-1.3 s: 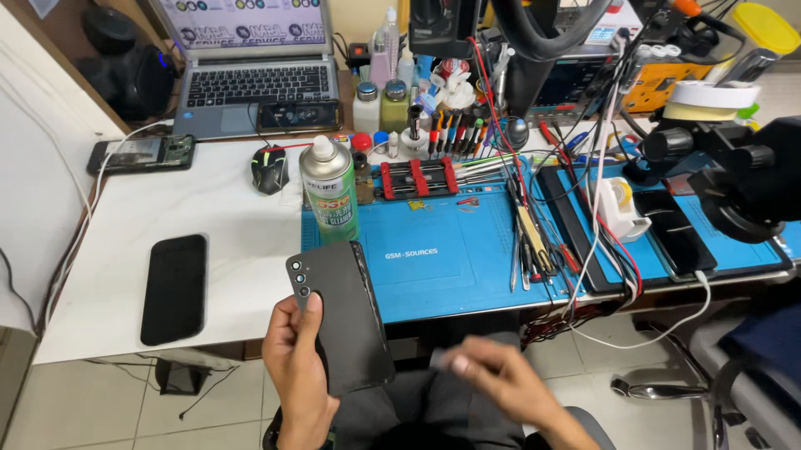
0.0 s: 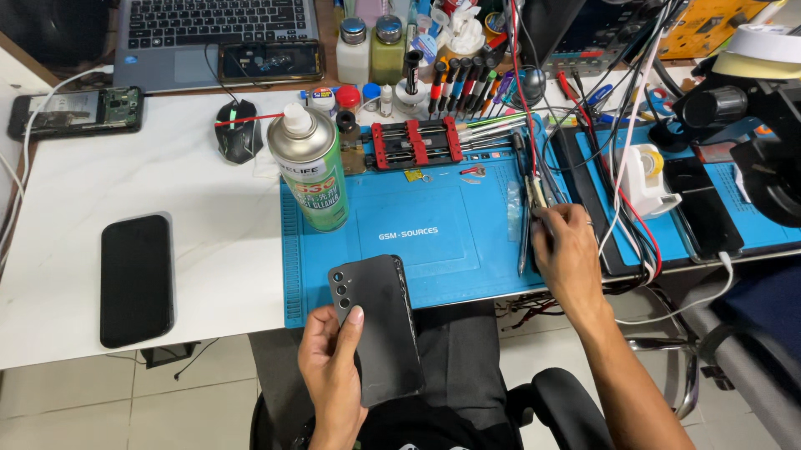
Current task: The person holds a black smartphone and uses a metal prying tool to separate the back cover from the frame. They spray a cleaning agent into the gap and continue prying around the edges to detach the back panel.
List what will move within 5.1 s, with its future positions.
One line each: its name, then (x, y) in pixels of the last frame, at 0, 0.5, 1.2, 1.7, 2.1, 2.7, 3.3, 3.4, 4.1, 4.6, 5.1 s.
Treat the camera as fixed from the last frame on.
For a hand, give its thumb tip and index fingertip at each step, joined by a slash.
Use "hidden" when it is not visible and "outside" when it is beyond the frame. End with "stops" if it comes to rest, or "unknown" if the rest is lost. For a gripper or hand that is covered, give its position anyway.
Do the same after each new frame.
black smartphone with triple camera: (377, 329) (381, 334) (381, 334) (391, 336) (393, 337) (375, 339) (377, 342) stops
silver screwdriver with red cap: hidden hidden hidden hidden hidden (523, 251) (420, 237) stops
cream utility knife: (536, 195) (503, 224) (503, 234) (504, 232) (504, 232) (504, 232) (498, 223) (512, 221) (509, 238) stops
dark-handled cleaning brush: (523, 169) (523, 169) (523, 169) (523, 169) (523, 169) (523, 169) (496, 185) (496, 176) (480, 191) stops
left hand: (356, 320)/(351, 323) (359, 324)/(355, 326) (360, 326)/(356, 328) (370, 325)/(365, 328) (372, 327)/(368, 329) (351, 332)/(348, 338) (352, 333)/(351, 337) (352, 333)/(350, 336) (354, 334)/(353, 335) (350, 335)/(349, 336) (349, 338)/(348, 343)
right hand: (540, 236)/(541, 218) (511, 248)/(512, 229) (524, 275)/(525, 254) (541, 270)/(532, 248) (541, 232)/(550, 228) (503, 247)/(513, 251) (507, 246)/(512, 234) (517, 245)/(523, 238) (535, 260)/(543, 265) (603, 282)/(608, 292) (600, 251)/(613, 262)

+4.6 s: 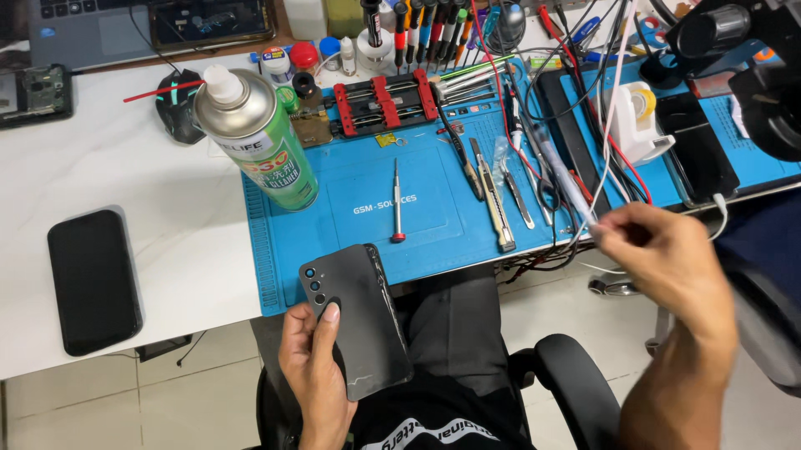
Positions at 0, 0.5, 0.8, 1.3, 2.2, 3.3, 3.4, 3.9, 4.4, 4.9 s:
cream utility knife: (493, 200) (493, 200) (493, 200) (493, 200) (493, 200) (493, 200) (493, 200) (493, 200) (510, 175) (509, 175)
dark-handled cleaning brush: (459, 149) (459, 149) (459, 149) (459, 149) (459, 149) (459, 149) (459, 149) (459, 149) (459, 149) (464, 133)
metal tweezers: (518, 198) (518, 198) (518, 198) (518, 198) (518, 198) (516, 175) (517, 173) hidden hidden hidden
pale pen-shaped tool: (563, 177) (568, 165) (558, 144) (549, 146) hidden hidden hidden hidden hidden hidden
left hand: (331, 315)/(331, 316) (330, 318)/(330, 323) (335, 316)/(335, 314) (334, 315)/(334, 321) (327, 321)/(328, 323) (329, 324)/(328, 327) stops
right hand: (594, 238)/(599, 247) (591, 205)/(604, 214) (577, 170)/(589, 171) (573, 186)/(591, 194) (557, 107)/(569, 102) (521, 185)/(540, 185) (514, 178)/(528, 179) (503, 162)/(512, 150) (509, 199)/(525, 188) (473, 174)/(494, 175)

